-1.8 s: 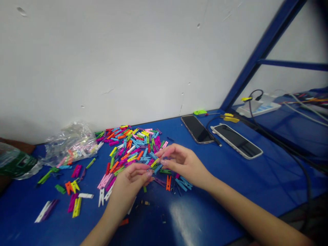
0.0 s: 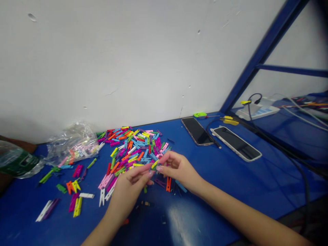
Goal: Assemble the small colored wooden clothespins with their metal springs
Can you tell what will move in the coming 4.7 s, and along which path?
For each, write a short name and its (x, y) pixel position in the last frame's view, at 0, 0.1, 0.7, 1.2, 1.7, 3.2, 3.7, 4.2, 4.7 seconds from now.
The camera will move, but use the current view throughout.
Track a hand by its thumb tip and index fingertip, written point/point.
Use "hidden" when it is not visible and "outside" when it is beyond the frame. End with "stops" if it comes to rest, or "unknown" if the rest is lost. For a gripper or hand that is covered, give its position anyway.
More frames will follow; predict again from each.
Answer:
small metal spring: (153, 171) (153, 171) (154, 172) (152, 172) (151, 172) (151, 177) (153, 178) (152, 178) (149, 171)
small metal spring: (156, 169) (156, 169) (157, 166) (155, 169) (154, 170) (153, 177) stops
left hand: (152, 174)/(153, 166) (152, 173)/(152, 165) (153, 175)/(153, 169) (152, 175)/(150, 166) (152, 176)/(150, 168) (149, 179)/(146, 165) (151, 179)/(145, 166) (151, 179)/(145, 166) (147, 170)/(146, 166)
right hand: (157, 170)/(161, 166) (157, 170)/(162, 166) (158, 167)/(163, 165) (155, 172)/(159, 170) (154, 172)/(153, 172) (156, 179)/(153, 180) (157, 175)/(154, 178) (155, 174)/(156, 179) (154, 181)/(156, 177)

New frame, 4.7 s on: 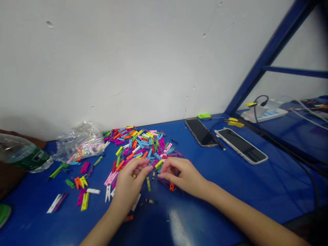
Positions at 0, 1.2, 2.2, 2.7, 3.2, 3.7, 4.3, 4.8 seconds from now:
small metal spring: (154, 169) (154, 166) (156, 168) (161, 176) (159, 171) (157, 171) (159, 175) (160, 175)
small metal spring: (158, 174) (162, 158) (160, 162) (163, 169) (161, 169) (160, 170) (167, 159) (161, 169)
left hand: (151, 168)/(151, 164) (155, 170)/(154, 167) (158, 172)/(155, 169) (163, 179)/(160, 177) (161, 175)/(159, 174) (160, 173)/(156, 174) (163, 178)/(158, 175) (164, 179)/(158, 174)
right hand: (158, 179)/(160, 175) (167, 155)/(161, 153) (164, 165)/(163, 157) (165, 164)/(162, 160) (162, 173)/(161, 165) (164, 170)/(159, 170) (167, 164)/(169, 158) (162, 170)/(165, 167)

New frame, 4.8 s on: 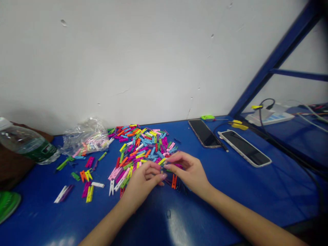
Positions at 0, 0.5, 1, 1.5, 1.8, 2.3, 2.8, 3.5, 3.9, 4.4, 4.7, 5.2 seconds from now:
small metal spring: (163, 172) (164, 175) (162, 174) (160, 173) (159, 172) (161, 173) (160, 168) (158, 169) (158, 165) (155, 171) (156, 168) (157, 169)
small metal spring: (165, 165) (163, 167) (162, 169) (161, 169) (161, 170) (161, 169) (162, 166) (161, 167) (164, 162) (158, 176) (161, 169) (162, 169)
left hand: (167, 176)/(161, 171) (168, 181)/(161, 177) (165, 179)/(158, 165) (162, 176)/(154, 163) (161, 176)/(152, 162) (164, 176)/(153, 164) (162, 172)/(153, 159) (158, 171)/(155, 158) (158, 168)/(159, 168) (153, 163)/(154, 178) (153, 165)/(154, 174) (155, 168)/(150, 176)
right hand: (166, 167)/(168, 164) (164, 168)/(164, 167) (163, 172)/(162, 168) (164, 170)/(165, 168) (164, 173)/(164, 172) (163, 170)/(166, 168) (163, 168)/(170, 164) (162, 169)/(165, 170) (166, 162)/(169, 166) (160, 178)/(164, 184) (163, 171)/(167, 175) (165, 170)/(166, 173)

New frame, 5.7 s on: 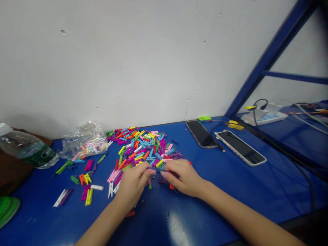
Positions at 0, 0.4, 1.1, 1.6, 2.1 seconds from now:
small metal spring: (156, 169) (156, 172) stops
small metal spring: (160, 171) (161, 171) (163, 174) (163, 175) (161, 178)
left hand: (153, 169)/(150, 181) (153, 171)/(150, 186) (156, 176)/(152, 189) (156, 178)/(154, 186) (155, 168)/(157, 181)
right hand: (163, 173)/(169, 180) (164, 171)/(170, 180) (166, 174)/(175, 186) (166, 176)/(176, 187) (164, 179)/(171, 185)

